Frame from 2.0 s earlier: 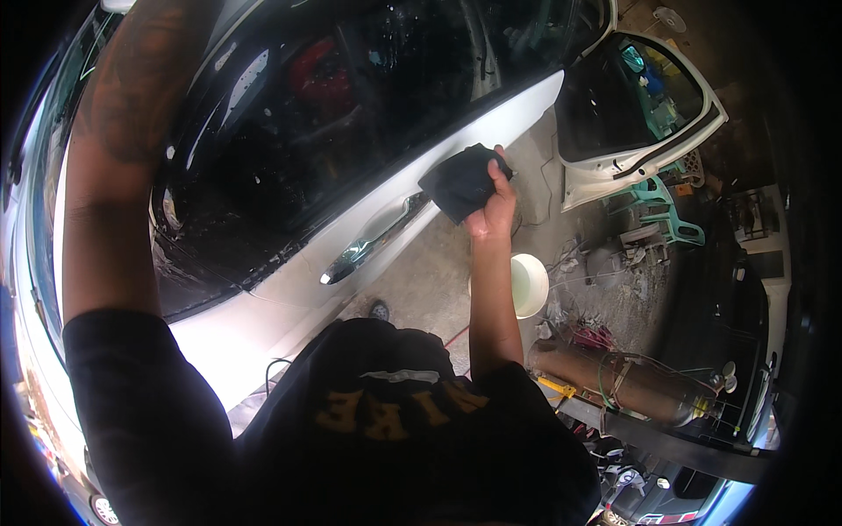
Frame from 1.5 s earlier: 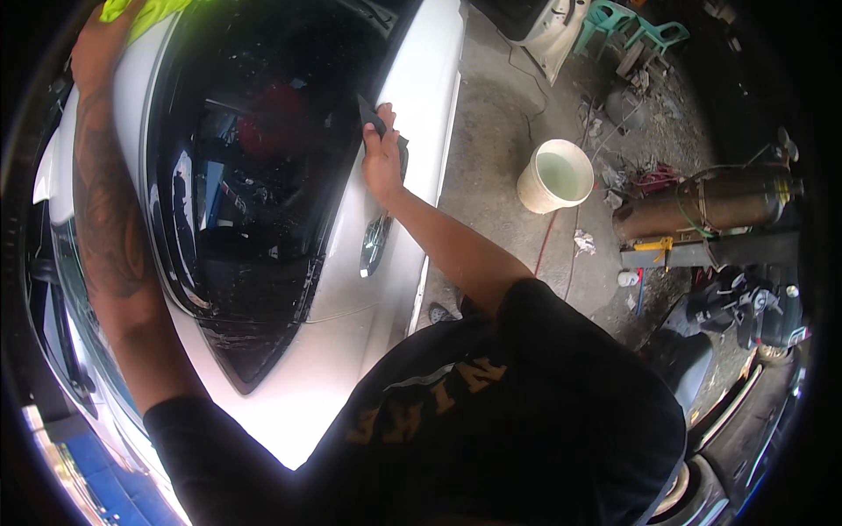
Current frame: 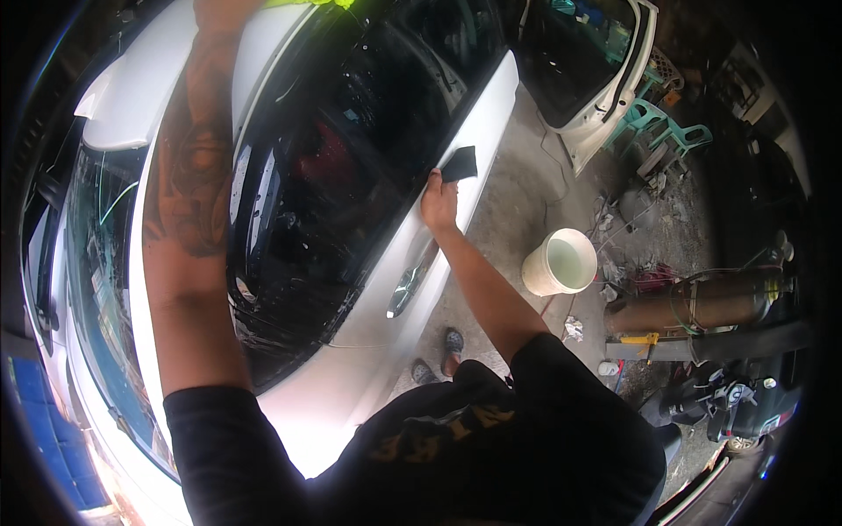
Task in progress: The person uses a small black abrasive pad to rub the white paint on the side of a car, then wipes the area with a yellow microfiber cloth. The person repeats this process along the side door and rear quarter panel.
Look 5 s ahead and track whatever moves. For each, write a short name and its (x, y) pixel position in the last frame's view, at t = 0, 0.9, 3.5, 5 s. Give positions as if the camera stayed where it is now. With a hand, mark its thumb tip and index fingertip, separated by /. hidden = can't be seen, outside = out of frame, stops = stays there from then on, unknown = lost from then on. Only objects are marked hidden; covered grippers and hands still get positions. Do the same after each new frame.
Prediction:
black abrasive pad: (457, 167) (439, 178) (485, 222) (470, 273)
yellow microfiber cloth: (313, 4) outside hidden (370, 221)
right hand: (429, 171)/(430, 170) (412, 177)/(411, 183) (480, 238)/(486, 219) (474, 269)/(465, 268)

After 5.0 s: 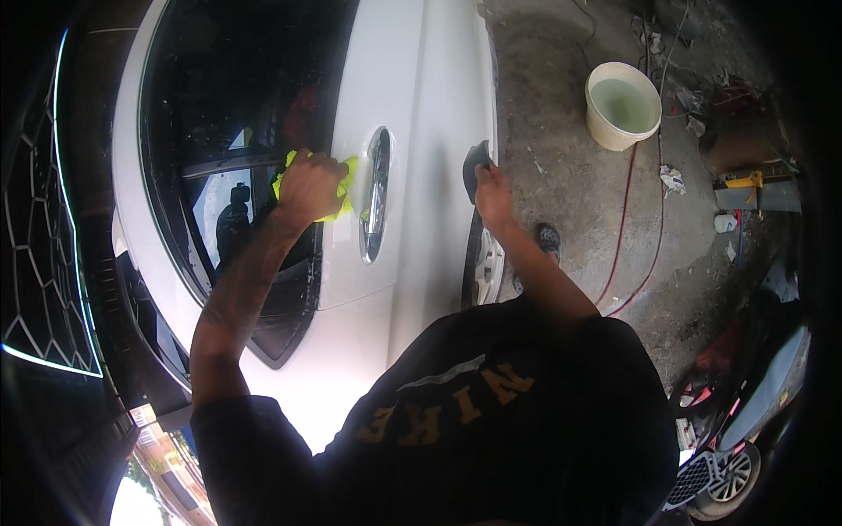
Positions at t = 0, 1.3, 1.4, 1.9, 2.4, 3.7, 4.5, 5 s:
black abrasive pad: (476, 170) (408, 196) (405, 211) (414, 191) (409, 153) (410, 181) (404, 135) (397, 115)
yellow microfiber cloth: (317, 185) (320, 253) (322, 253) (322, 254) (323, 260) (323, 265) stops
left hand: (338, 188)/(335, 175) (336, 268)/(332, 255) (340, 265)/(335, 252) (336, 266)/(331, 253) (330, 278)/(323, 262) (334, 276)/(326, 270) (332, 279)/(324, 274) (329, 285)/(320, 277)
right hand: (476, 164)/(469, 166) (392, 218)/(399, 186) (394, 232)/(399, 199) (400, 204)/(410, 168) (410, 188)/(394, 148) (411, 197)/(402, 159) (409, 169)/(395, 130) (411, 163)/(388, 121)

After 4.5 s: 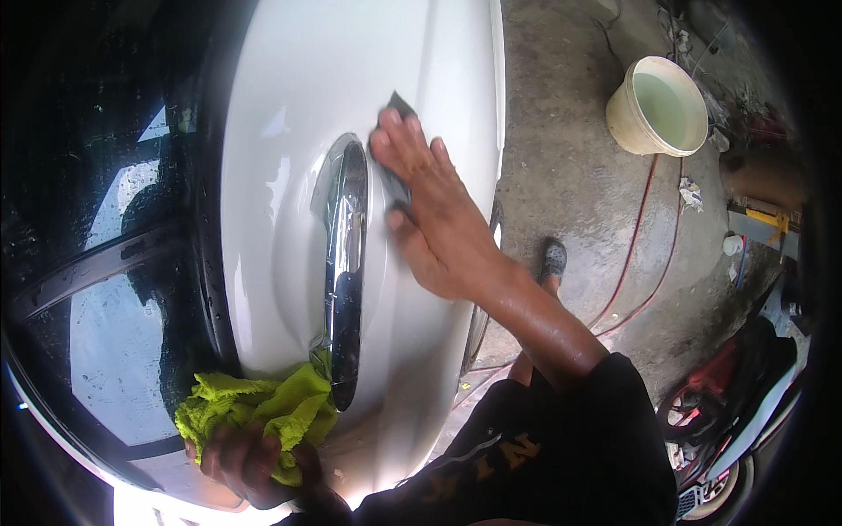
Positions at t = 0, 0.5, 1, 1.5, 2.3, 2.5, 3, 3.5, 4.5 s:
black abrasive pad: (399, 145) (385, 99) (412, 209) (406, 282) (435, 219) (427, 243) (416, 239) (419, 247) (431, 290)
left hand: (282, 438)/(268, 439) (280, 441)/(263, 439) (282, 441)/(263, 443) (287, 439)/(272, 445) (320, 430)/(301, 436) (319, 429)/(302, 434) (308, 435)/(293, 438) (302, 434)/(288, 436) (315, 430)/(307, 439)
right hand: (406, 217)/(380, 134) (408, 201)/(367, 113) (409, 280)/(382, 190) (402, 348)/(364, 282) (443, 317)/(400, 273) (450, 312)/(396, 282) (436, 321)/(385, 274) (421, 333)/(376, 280) (449, 323)/(395, 292)

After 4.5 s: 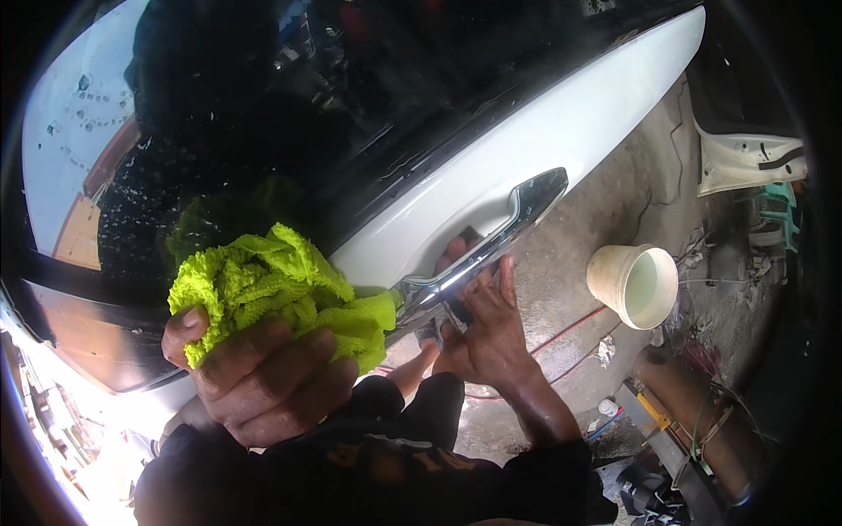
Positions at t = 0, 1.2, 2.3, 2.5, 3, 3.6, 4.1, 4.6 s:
black abrasive pad: (467, 287) (480, 203) (515, 204) (521, 203) (521, 185) (525, 198) (537, 195) (525, 214)
yellow microfiber cloth: (276, 302) (173, 454) hidden hidden hidden hidden hidden hidden
left hand: (339, 359)/(347, 370) (232, 492)/(211, 503) unknown
right hand: (456, 318)/(441, 267) (554, 144)/(465, 119) (508, 128)/(462, 110) (522, 141)/(488, 134) (530, 137)/(501, 134) (531, 143)/(499, 134) (544, 148)/(518, 131) (546, 184)/(527, 153)

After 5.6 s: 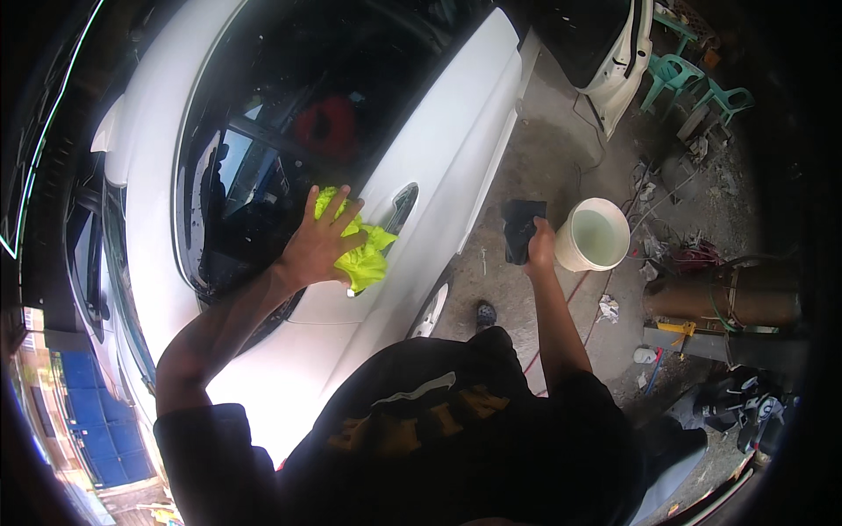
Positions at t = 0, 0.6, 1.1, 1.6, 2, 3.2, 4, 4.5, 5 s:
black abrasive pad: (522, 229) (410, 193) (437, 128) (566, 242) hidden (588, 255) (615, 194) (456, 172) (476, 157)
yellow microfiber cloth: (355, 242) (357, 132) (179, 81) (189, 91) (604, 226) (578, 264) (606, 170) (435, 179) (378, 166)
left hand: (355, 273)/(362, 236) (343, 149)/(335, 124) (178, 87)/(153, 81) (186, 99)/(171, 86) (602, 250)/(615, 209) unknown
right hand: (531, 218)/(520, 217) (403, 207)/(406, 172) (418, 144)/(420, 123) (581, 224)/(571, 223) (604, 225)/(588, 213) (585, 261)/(583, 259) (613, 165)/(604, 160) (454, 143)/(431, 154) (475, 143)/(465, 144)

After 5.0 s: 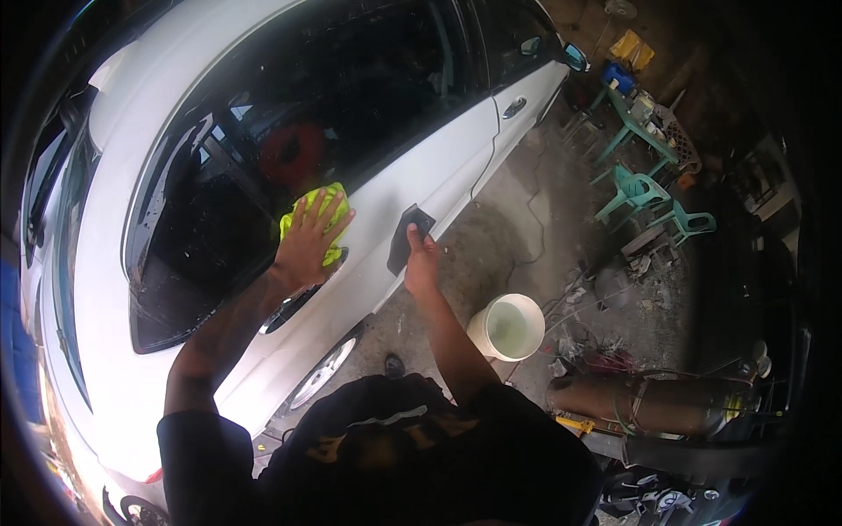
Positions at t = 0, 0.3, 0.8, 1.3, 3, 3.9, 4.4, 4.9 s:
black abrasive pad: (409, 238) (378, 212) (392, 197) (397, 201) (394, 220) (371, 204) (390, 207) (407, 193)
yellow microfiber cloth: (317, 224) (324, 199) (148, 116) (128, 98) hidden (126, 96) (146, 97) (138, 91)
left hand: (342, 256)/(347, 223) (356, 225)/(358, 209) (148, 110)/(147, 85) (136, 69)/(133, 57) unknown
right hand: (413, 226)/(404, 222) (361, 223)/(383, 206) (378, 194)/(398, 183) (384, 196)/(408, 193) (375, 241)/(388, 226) (359, 219)/(380, 194) (384, 211)/(381, 202) (396, 186)/(392, 186)

